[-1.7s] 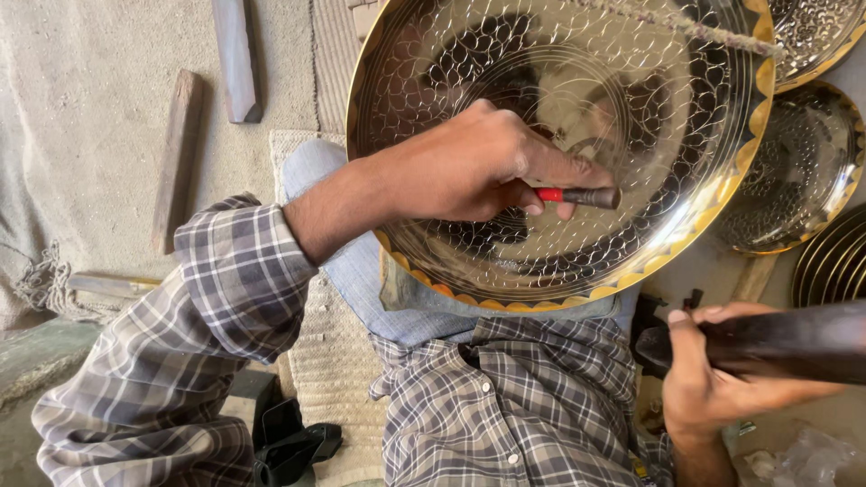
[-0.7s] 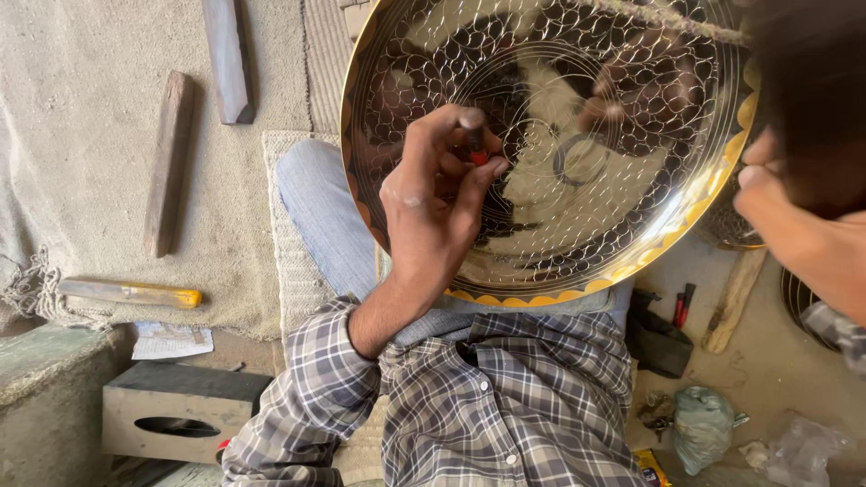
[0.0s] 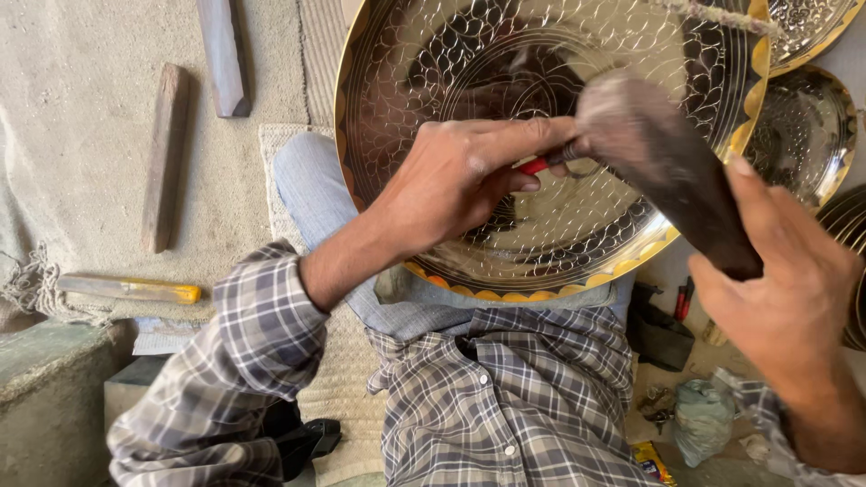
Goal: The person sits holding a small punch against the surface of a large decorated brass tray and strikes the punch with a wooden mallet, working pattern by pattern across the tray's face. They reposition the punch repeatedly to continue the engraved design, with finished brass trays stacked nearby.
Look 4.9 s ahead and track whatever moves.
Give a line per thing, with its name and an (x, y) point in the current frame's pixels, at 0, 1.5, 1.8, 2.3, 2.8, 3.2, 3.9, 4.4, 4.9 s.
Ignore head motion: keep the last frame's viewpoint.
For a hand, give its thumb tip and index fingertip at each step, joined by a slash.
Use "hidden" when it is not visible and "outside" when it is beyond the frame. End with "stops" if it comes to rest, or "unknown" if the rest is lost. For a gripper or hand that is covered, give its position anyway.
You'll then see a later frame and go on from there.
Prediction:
small metal punch with red band: (552, 158) (569, 218) (566, 214) (492, 135) (507, 147) (552, 173) (580, 200) (573, 218) (558, 165)
dark wooden mallet stick: (670, 173) (742, 336) (641, 265) (706, 204) (649, 135) (668, 188) (670, 271) (661, 257) (681, 217)
left hand: (535, 177)/(576, 130) (539, 228)/(610, 215) (534, 218)/(603, 208) (509, 154)/(500, 100) (511, 158)/(512, 117) (535, 176)/(576, 149) (545, 213)/(607, 196) (541, 218)/(608, 206) (546, 180)/(584, 142)
right hand: (701, 238)/(741, 168) (643, 311)/(761, 312) (634, 302)/(708, 273) (693, 257)/(760, 230) (744, 218)/(755, 131) (696, 255)/(732, 184) (622, 311)/(700, 276) (645, 301)/(729, 277) (665, 279)/(726, 227)

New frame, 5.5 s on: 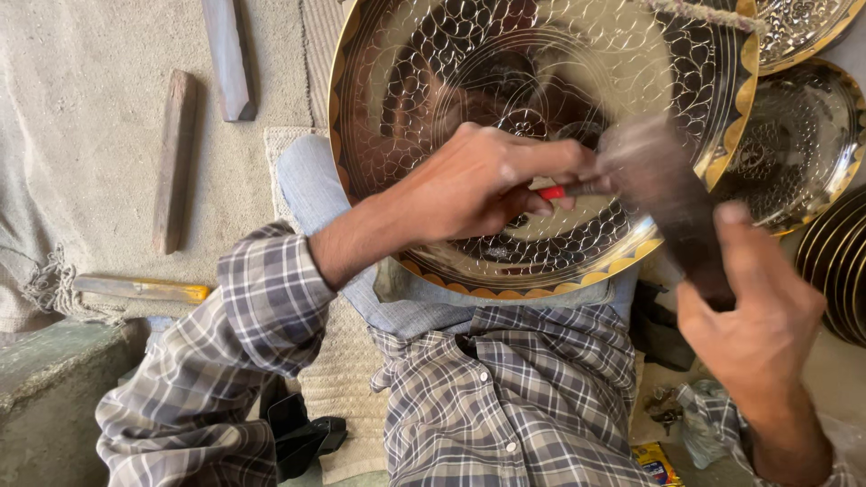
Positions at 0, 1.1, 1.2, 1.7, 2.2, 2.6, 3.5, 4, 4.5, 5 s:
small metal punch with red band: (568, 189) outside outside (335, 131) (321, 178) (345, 167) (505, 99) (536, 110) (539, 109) (539, 117)
dark wooden mallet stick: (673, 210) (794, 213) (815, 148) (820, 19) (856, 64) (851, 24) (800, 174) (865, 166) outside (855, 29)
left hand: (543, 192)/(584, 180) (300, 12)/outside (319, 28)/(319, 5) (341, 125)/(343, 162) (354, 173)/(335, 190) (346, 158)/(350, 191) (533, 122)/(515, 59) (541, 129)/(534, 70) (538, 133)/(543, 72) (538, 135)/(543, 81)
right hand: (691, 269)/(765, 211) (700, 224)/(770, 177) (716, 178)/(788, 117) (713, 94)/(787, 21) (731, 124)/(797, 55) (730, 108)/(785, 45) (689, 227)/(736, 195) (757, 192)/(797, 186) (801, 159)/(826, 172) (781, 138)/(777, 91)

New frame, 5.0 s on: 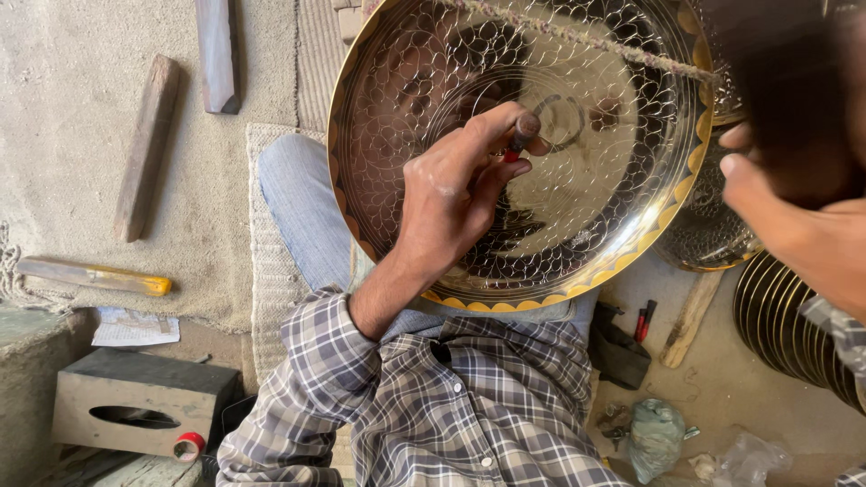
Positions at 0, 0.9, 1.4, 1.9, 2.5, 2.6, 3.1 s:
small metal punch with red band: (518, 141) (488, 154) (537, 137) (553, 142) (574, 168) (574, 175) (487, 121)
dark wooden mallet stick: (792, 95) (622, 112) (677, 117) (806, 255) (732, 189) (688, 203) (734, 148)
left hand: (516, 158)/(524, 108) (501, 157)/(476, 125) (538, 157)/(547, 103) (542, 169)/(567, 111) (546, 185)/(601, 144) (544, 186)/(606, 152) (504, 139)/(499, 101)
right hand: (728, 182)/(726, 140) (736, 152)/(685, 63) (729, 193)/(752, 105) (767, 239)/(786, 239) (683, 260)/(747, 207) (685, 262)/(748, 214) (680, 233)/(770, 164)

